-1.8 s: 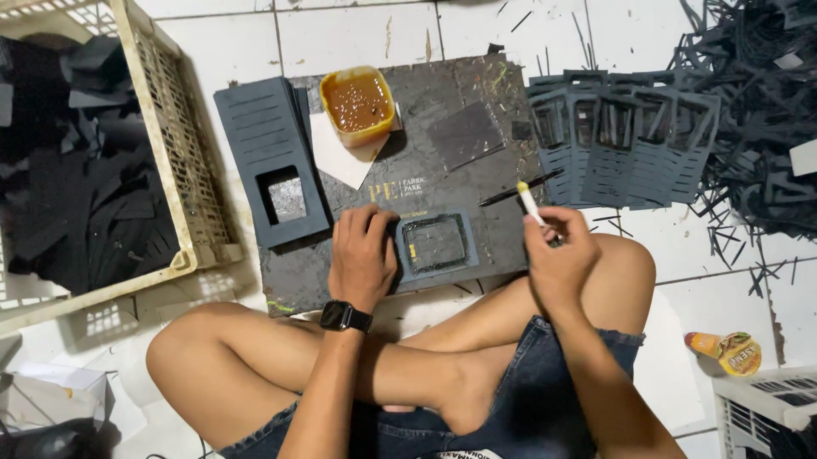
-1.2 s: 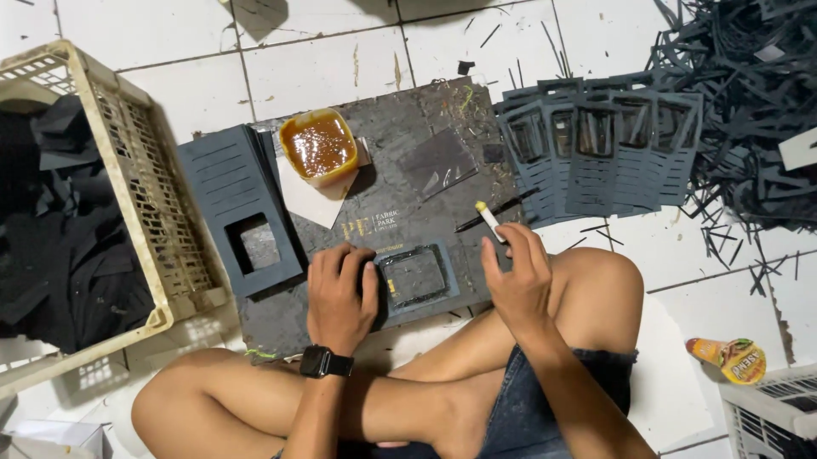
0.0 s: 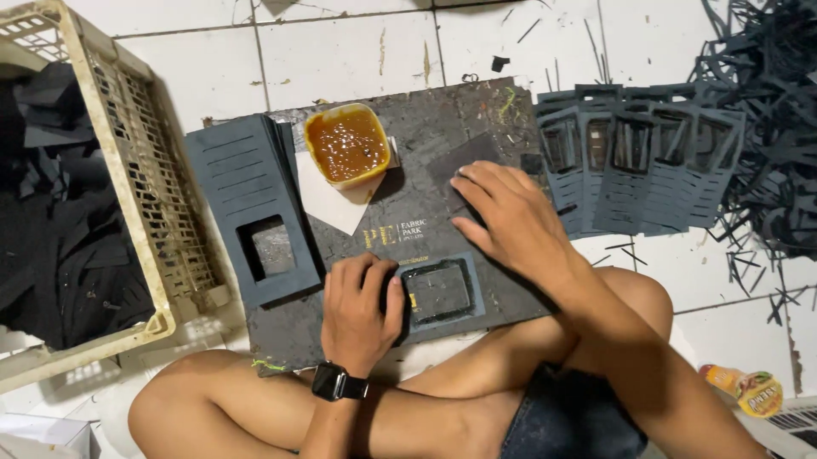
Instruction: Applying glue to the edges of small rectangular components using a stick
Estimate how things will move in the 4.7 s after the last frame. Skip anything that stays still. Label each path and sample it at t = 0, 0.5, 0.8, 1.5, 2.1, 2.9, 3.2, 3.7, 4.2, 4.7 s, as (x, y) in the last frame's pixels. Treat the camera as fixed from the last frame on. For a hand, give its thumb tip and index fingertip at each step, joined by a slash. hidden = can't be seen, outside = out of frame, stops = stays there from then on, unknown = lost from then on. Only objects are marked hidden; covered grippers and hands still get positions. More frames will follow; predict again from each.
clear plastic window sheet: hidden (468, 170) (466, 171) (465, 161) (481, 164) (524, 161) (524, 247) (466, 451) (478, 445) (399, 432)
left hand: (396, 275)/(394, 264) (394, 275)/(393, 264) (392, 275)/(391, 264) (391, 285)/(388, 265) (371, 307)/(379, 286) (483, 244)/(472, 213) (483, 280)/(477, 241) (449, 438)/(460, 418) outside/(479, 447) (372, 442)/(385, 419)
right hand: (456, 216)/(454, 180) (460, 207)/(461, 195) (460, 200)/(462, 197) (486, 171)/(483, 171) (549, 137)/(544, 134) (581, 129)/(570, 128) (594, 221)/(590, 215) (502, 429)/(485, 440) (489, 437)/(475, 432) (527, 378)/(511, 376)

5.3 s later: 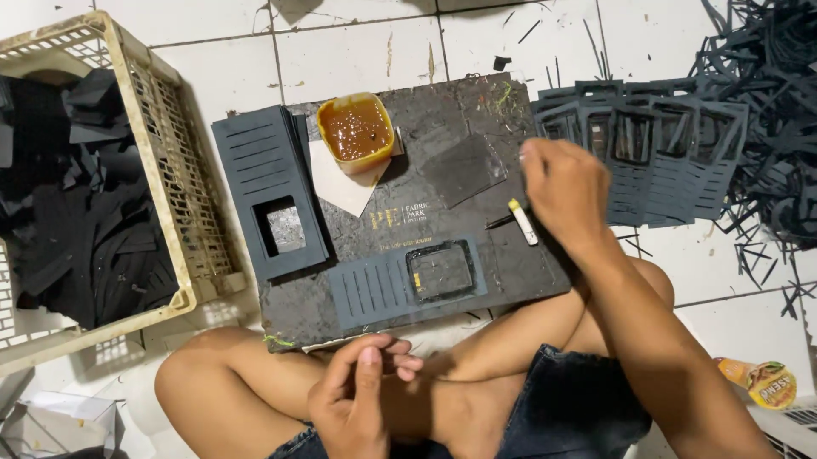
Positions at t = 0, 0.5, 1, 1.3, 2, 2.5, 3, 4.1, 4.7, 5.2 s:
clear plastic window sheet: (398, 347) (448, 296) (445, 282) (446, 277) stops
left hand: (372, 355)/(385, 339) (416, 331)/(421, 318) (417, 325)/(422, 323) (422, 317)/(415, 319) (418, 306)/(411, 314) (416, 305)/(410, 318) (418, 305)/(412, 316) (417, 305)/(411, 316) (413, 303)/(406, 310) (412, 304)/(406, 309)
right hand: (533, 150)/(528, 149) (491, 321)/(479, 318) (484, 303)/(482, 298) (488, 297)/(487, 293) (483, 289)/(487, 296) (482, 287)/(485, 298) (482, 288)/(487, 298) (480, 287)/(487, 299) (476, 285)/(491, 292) (476, 288)/(490, 292)

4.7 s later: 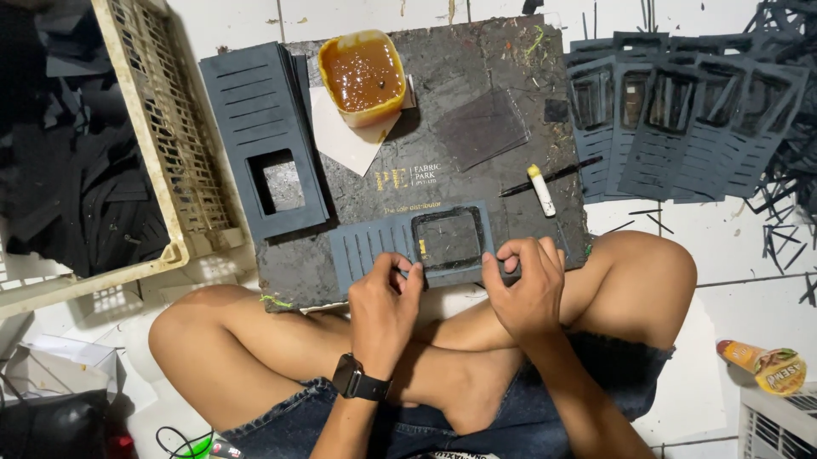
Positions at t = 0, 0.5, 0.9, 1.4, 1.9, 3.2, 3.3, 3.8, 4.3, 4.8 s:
left hand: (416, 267)/(409, 274) (415, 269)/(409, 273) (402, 259)/(398, 261) (408, 214)/(381, 220) (403, 214)/(376, 220) (454, 206)/(425, 204) (464, 201)/(438, 192) (464, 200)/(437, 185) (420, 233)/(398, 240) (416, 269)/(391, 271)
right hand: (485, 252)/(500, 261) (485, 255)/(499, 261) (497, 253)/(494, 245) (426, 248)/(403, 234) (440, 274)/(410, 253) (504, 233)/(476, 215) (502, 230)/(474, 214) (506, 276)/(481, 263) (500, 282)/(479, 260) (447, 296)/(433, 275)

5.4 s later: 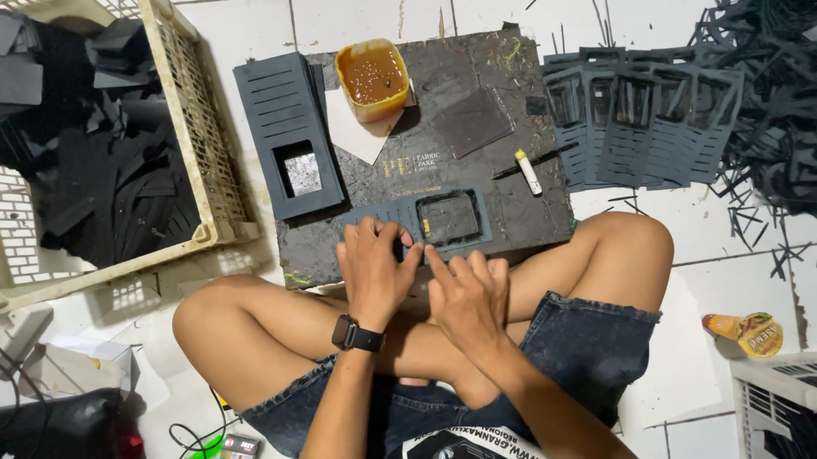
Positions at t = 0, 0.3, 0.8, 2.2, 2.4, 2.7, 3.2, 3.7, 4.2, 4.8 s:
blue-grey slotted wallet panel: (416, 226) (416, 226) (416, 226) (440, 250) (496, 294) (599, 277) (646, 119) (635, 125) stops
clear plastic window sheet: (449, 218) (449, 218) (449, 218) (461, 236) (508, 274) (606, 257) (643, 101) stops
left hand: (421, 250)/(404, 250) (421, 250)/(405, 249) (421, 250)/(404, 250) (423, 277)/(421, 263) (470, 313)/(465, 304) (571, 322)/(574, 302) (527, 271)/(529, 257) (487, 278)/(490, 276) (410, 300)/(409, 288) (381, 291)/(385, 310)
right hand: (439, 274)/(427, 252) (462, 266)/(448, 247) (474, 265)/(459, 246) (464, 314)/(456, 278) (521, 314)/(508, 292) (637, 285)/(627, 269) (623, 131)/(641, 122) (550, 285)/(540, 289) (457, 313)/(458, 311) (456, 309)/(453, 316)

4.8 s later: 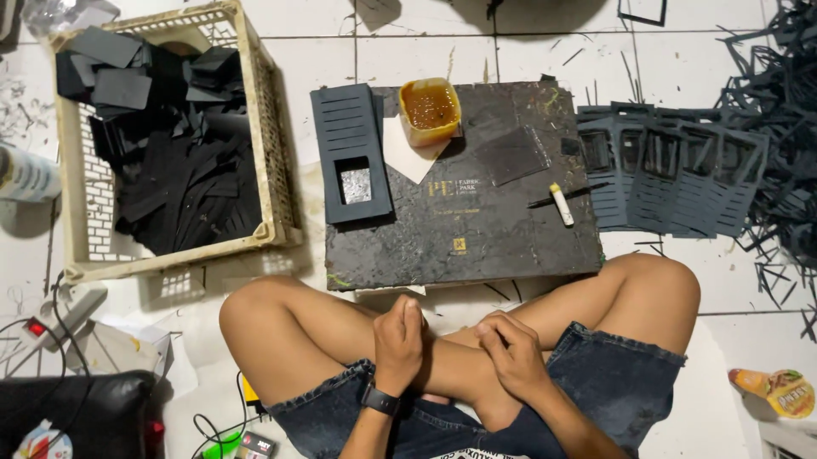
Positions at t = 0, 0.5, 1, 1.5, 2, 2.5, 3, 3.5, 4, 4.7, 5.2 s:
white glue stick with yellow tip: (562, 205) (562, 205) (562, 205) (562, 205) (562, 205) (577, 202) (521, 153) (457, 103) (473, 125) (524, 228) (500, 225)
blue-grey slotted wallet panel: (350, 153) (350, 153) (348, 152) (416, 261) (449, 247) (455, 242) stops
left hand: (414, 304)/(415, 325) (373, 223)/(355, 190) (354, 207)/(343, 194) (480, 289)/(458, 273) (469, 242)/(466, 213) (451, 233)/(454, 209) (456, 225)/(455, 204) (453, 229)/(449, 204) (450, 230)/(447, 205) (442, 223)/(441, 212) (442, 225)/(441, 224)
right hand: (483, 331)/(479, 337) (472, 330)/(467, 316) (472, 332)/(464, 322) (489, 332)/(481, 320) (546, 280)/(546, 271) (571, 206)/(578, 202) (532, 156)/(528, 148) (455, 102)/(457, 93) (472, 122)/(474, 118) (538, 221)/(530, 218) (501, 224)/(502, 218)

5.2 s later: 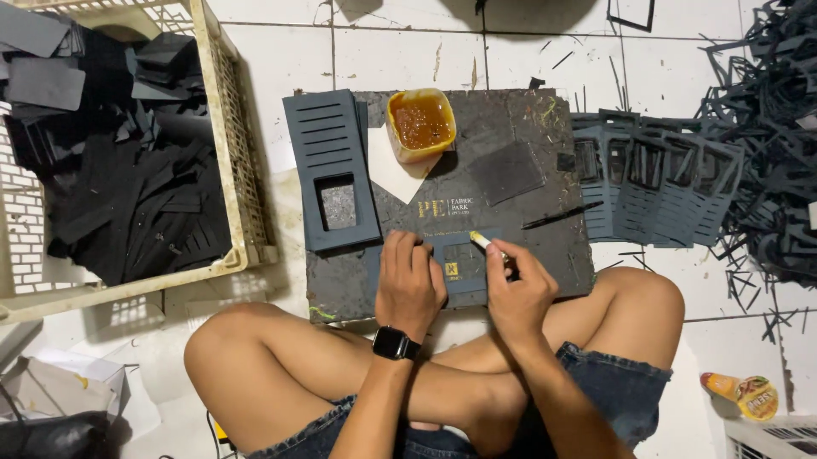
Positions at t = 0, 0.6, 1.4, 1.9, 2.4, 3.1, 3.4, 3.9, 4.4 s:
white glue stick with yellow tip: (490, 249) (504, 248) (511, 245) (514, 247) (511, 241) (515, 251) (516, 257) (530, 256) (521, 256)
left hand: (429, 250)/(428, 248) (428, 250)/(430, 251) (435, 248)/(435, 236) (435, 245)/(434, 236) (435, 246)/(434, 237) (433, 243)/(432, 235) (433, 242)/(433, 236) (422, 241)/(431, 220) (488, 224)/(477, 217)
right hand: (491, 249)/(493, 243) (505, 248)/(506, 245) (511, 249)/(512, 242) (516, 250)/(514, 246) (509, 239)/(509, 234) (515, 248)/(512, 248) (511, 252)/(513, 255) (537, 263)/(534, 251) (527, 255)/(527, 246)

